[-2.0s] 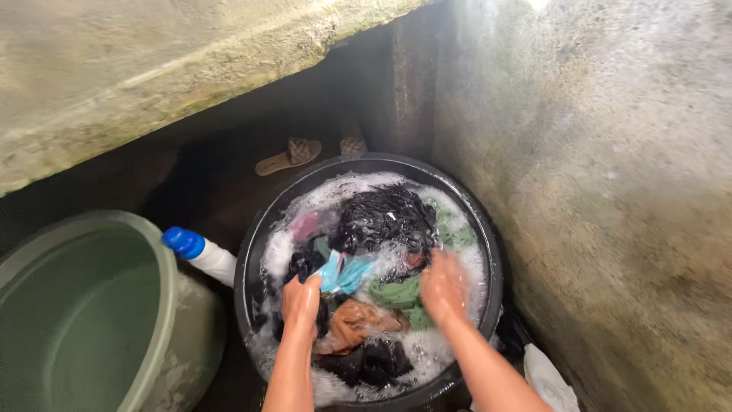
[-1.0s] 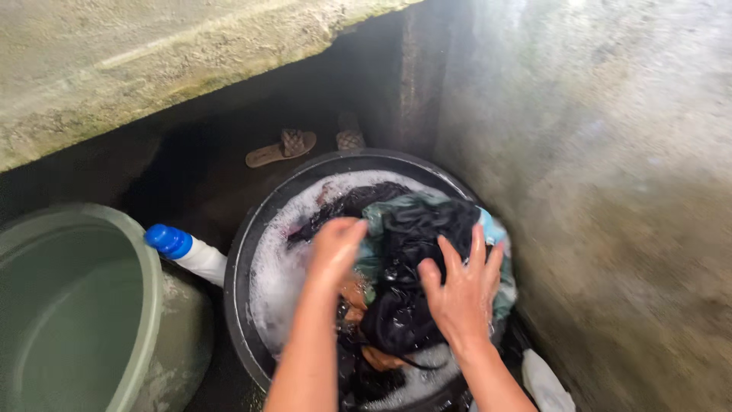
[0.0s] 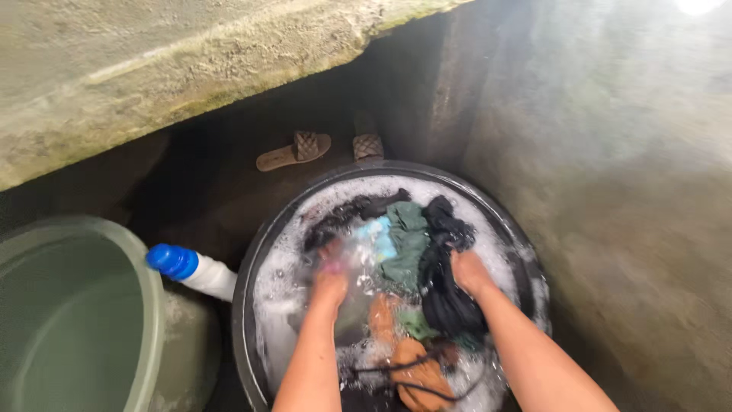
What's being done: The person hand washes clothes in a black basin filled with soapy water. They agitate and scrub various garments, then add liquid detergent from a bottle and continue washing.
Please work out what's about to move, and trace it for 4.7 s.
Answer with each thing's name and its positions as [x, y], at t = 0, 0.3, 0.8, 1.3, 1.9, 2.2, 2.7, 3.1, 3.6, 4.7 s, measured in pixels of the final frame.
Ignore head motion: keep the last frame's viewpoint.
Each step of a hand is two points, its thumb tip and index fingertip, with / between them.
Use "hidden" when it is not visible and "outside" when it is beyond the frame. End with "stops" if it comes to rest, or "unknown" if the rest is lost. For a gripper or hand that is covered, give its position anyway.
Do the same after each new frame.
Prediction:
green garment: [414, 323] [414, 323] hidden hidden [358, 328] [340, 311] [341, 316] [342, 295] [371, 295] [359, 277]
orange-brown garment: [409, 360] [409, 360] [397, 342] [402, 340] [410, 336] [395, 334] [402, 353] [386, 357] [416, 379] [405, 370]
bright pink garment: [331, 263] [342, 288] [344, 295] [354, 282] [326, 275] [301, 231] [315, 248] [310, 264] [337, 285] hidden
black garment: [446, 272] [430, 263] [366, 214] stops
mauve garment: hidden hidden hidden hidden outside outside [282, 396] [255, 347] [281, 305] [284, 300]
red patterned garment: hidden hidden hidden hidden hidden [381, 289] [393, 316] [393, 316] [393, 316] hidden
left hand: [348, 269]/[338, 265] [345, 299]/[338, 291] [364, 363]/[324, 288] [358, 319]/[344, 290] [340, 309]/[343, 267] [318, 285]/[321, 217] [325, 286]/[329, 240] [300, 294]/[290, 269] [357, 338]/[345, 278] [335, 304]/[333, 276]
right hand: [450, 249]/[457, 265] [433, 268]/[449, 243] [400, 366]/[381, 298] [401, 322]/[390, 293] [389, 304]/[387, 283] [379, 300]/[387, 279] [460, 297]/[488, 302] [420, 363]/[418, 324] [424, 347]/[427, 336] [447, 297]/[444, 282]

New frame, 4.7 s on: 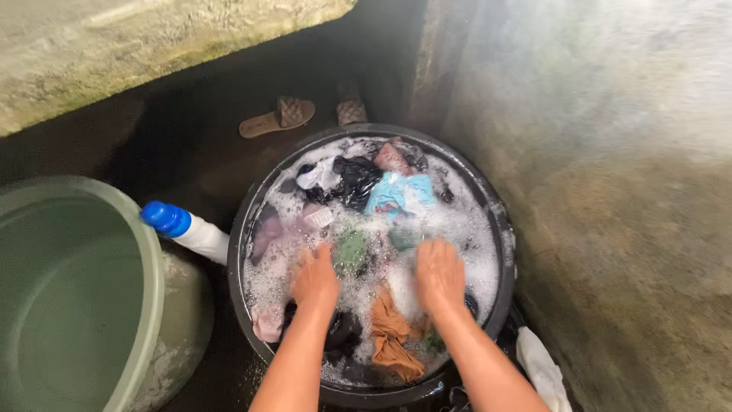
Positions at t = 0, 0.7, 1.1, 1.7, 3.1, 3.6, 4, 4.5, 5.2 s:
green garment: [349, 251] [348, 249] [343, 271] [379, 231] hidden [381, 205] [405, 225] [417, 255] [466, 246]
orange-brown garment: [392, 335] [405, 305] [395, 340] stops
mauve garment: [274, 263] [274, 263] [274, 263] [274, 263] [274, 263] [274, 263] [274, 263] [274, 263] [298, 281]
left hand: [327, 275]/[324, 250] [355, 279]/[340, 262] [339, 234]/[324, 226] [284, 201]/[284, 176] [360, 269]/[358, 266] [364, 141]/[355, 146] [349, 174]/[336, 171] [340, 241]/[319, 222] [342, 296]/[339, 286]
right hand: [431, 268]/[428, 255] [453, 238]/[453, 228] [378, 277]/[383, 221] [480, 199]/[493, 188] [384, 276]/[386, 253] [405, 217]/[406, 203] [473, 172]/[470, 166] [409, 237]/[411, 212] [394, 271]/[398, 267]

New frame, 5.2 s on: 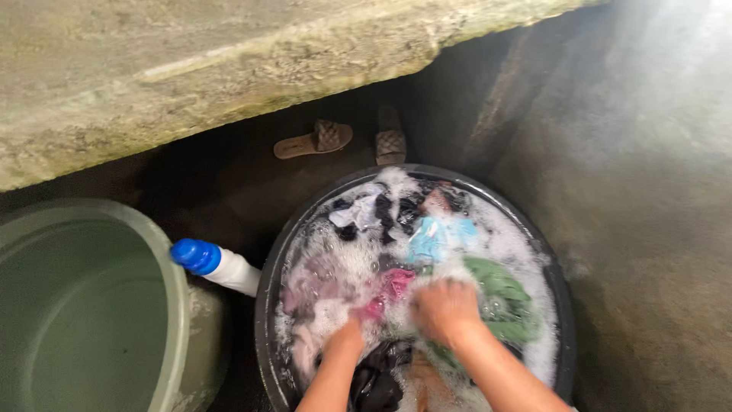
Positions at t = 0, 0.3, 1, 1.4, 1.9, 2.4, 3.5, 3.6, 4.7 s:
bright pink garment: [387, 293] [387, 293] [374, 353] [392, 407] [403, 381] stops
black garment: [383, 215] [365, 220] [432, 364] [457, 379] [419, 320] [458, 387] [479, 341] stops
light blue patterned garment: [438, 238] [438, 238] [438, 238] [438, 238] [438, 238] [438, 238] [414, 260] [412, 256] [463, 269]
mauve garment: [315, 309] [317, 305] [326, 291] [323, 303] [304, 331] stops
red patterned garment: hidden hidden hidden hidden hidden hidden [435, 315] [432, 306] [427, 342]
left hand: [359, 324]/[356, 310] [364, 308]/[359, 297] [332, 317]/[335, 297] [338, 354]/[341, 315] [404, 269]/[381, 236] [424, 326]/[411, 298] [390, 262]/[384, 246] [386, 262]/[377, 245] [537, 321]/[523, 302]
right hand: [422, 308]/[426, 303] [379, 255]/[347, 220] [452, 326]/[449, 279] [493, 370]/[487, 324] [430, 364]/[431, 364] [474, 308]/[476, 308] [416, 279]/[416, 276] [414, 277]/[414, 274] [530, 306]/[530, 279]

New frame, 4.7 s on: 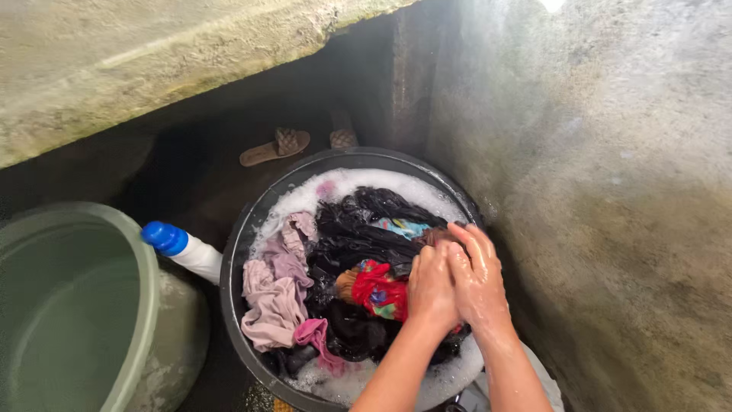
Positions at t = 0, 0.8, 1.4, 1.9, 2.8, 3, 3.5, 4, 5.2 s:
tan garment with dark trim: [349, 285] [370, 284] [359, 288] [362, 270] [380, 249] [404, 241] [425, 240] [430, 244] [418, 198]
mauve garment: [277, 286] [277, 286] [277, 286] [277, 286] [277, 286] [277, 286] [278, 322] [282, 319] [271, 309]
red patterned garment: [381, 291] [409, 281] [379, 243] [375, 244] hidden hidden hidden hidden hidden
left hand: [464, 259]/[454, 248] [355, 269]/[327, 236] [357, 258]/[352, 250] [372, 273]/[340, 269] [389, 156]/[368, 159] [419, 155]/[407, 159] [340, 268]/[303, 237] [345, 281]/[327, 268] [346, 275]/[338, 259]
right hand: [457, 248]/[457, 228] [422, 265]/[422, 257] [384, 275]/[385, 237] [397, 268]/[388, 250] [395, 221]/[394, 166] [427, 203]/[424, 167] [378, 254]/[399, 215] [392, 264]/[397, 236] [364, 264]/[367, 235]

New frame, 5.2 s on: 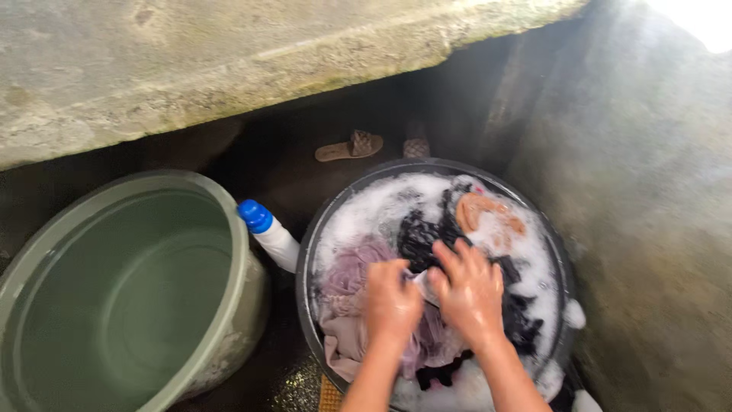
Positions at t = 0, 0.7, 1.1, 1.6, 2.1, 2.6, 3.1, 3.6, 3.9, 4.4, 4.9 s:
white detergent bottle with blue collar: [274, 240] [301, 243] [303, 207] [329, 324] [387, 382] [364, 344] [412, 307] [497, 296] [495, 299] [456, 290] [508, 286]
blue bottle cap: [249, 211] [279, 212] [315, 166] [399, 236] [461, 307] [472, 334] [483, 360] [492, 384] stops
mauve garment: [366, 303] [373, 295] [371, 295] outside stops
left hand: [411, 281]/[404, 263] [313, 225]/[282, 233] [324, 190]/[300, 174] [375, 291]/[353, 258] [417, 370]/[400, 324] [371, 270]/[350, 253] [404, 251]/[387, 240] [330, 232]/[328, 234] [325, 241]/[328, 245] [318, 244]/[325, 249] [319, 243]/[328, 248]
right hand: [431, 273]/[437, 245] [429, 318]/[437, 277] [440, 314]/[431, 277] [435, 251]/[430, 236] [428, 292]/[442, 284] [431, 298]/[453, 253] [410, 328]/[426, 263] [483, 301]/[477, 250] [479, 316]/[464, 261] [445, 303]/[430, 249] [492, 304]/[478, 245]

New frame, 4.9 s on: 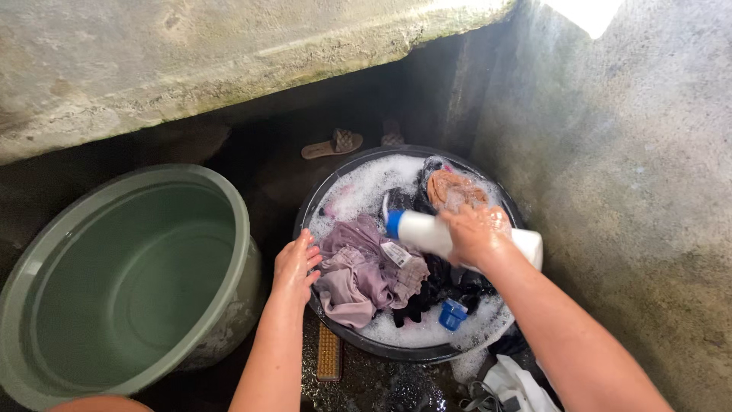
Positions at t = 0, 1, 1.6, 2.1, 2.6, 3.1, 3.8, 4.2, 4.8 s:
white detergent bottle with blue collar: [460, 239] [451, 228] [455, 245] [429, 242] [446, 242] [459, 248] [447, 251] [454, 251] [342, 236]
left hand: [305, 231]/[312, 238] [304, 233]/[313, 241] [317, 230]/[324, 239] [310, 229]/[318, 236] [313, 228]/[320, 237] [314, 228]/[322, 237] [310, 230]/[319, 238] [339, 228]/[340, 232] [368, 221]/[334, 191]
right hand: [453, 263]/[438, 218] [445, 258]/[430, 211] [445, 270]/[431, 221] [421, 274]/[408, 226] [435, 266]/[425, 219] [446, 269]/[440, 222] [431, 265]/[425, 220] [439, 261]/[453, 216] [407, 287]/[417, 270]

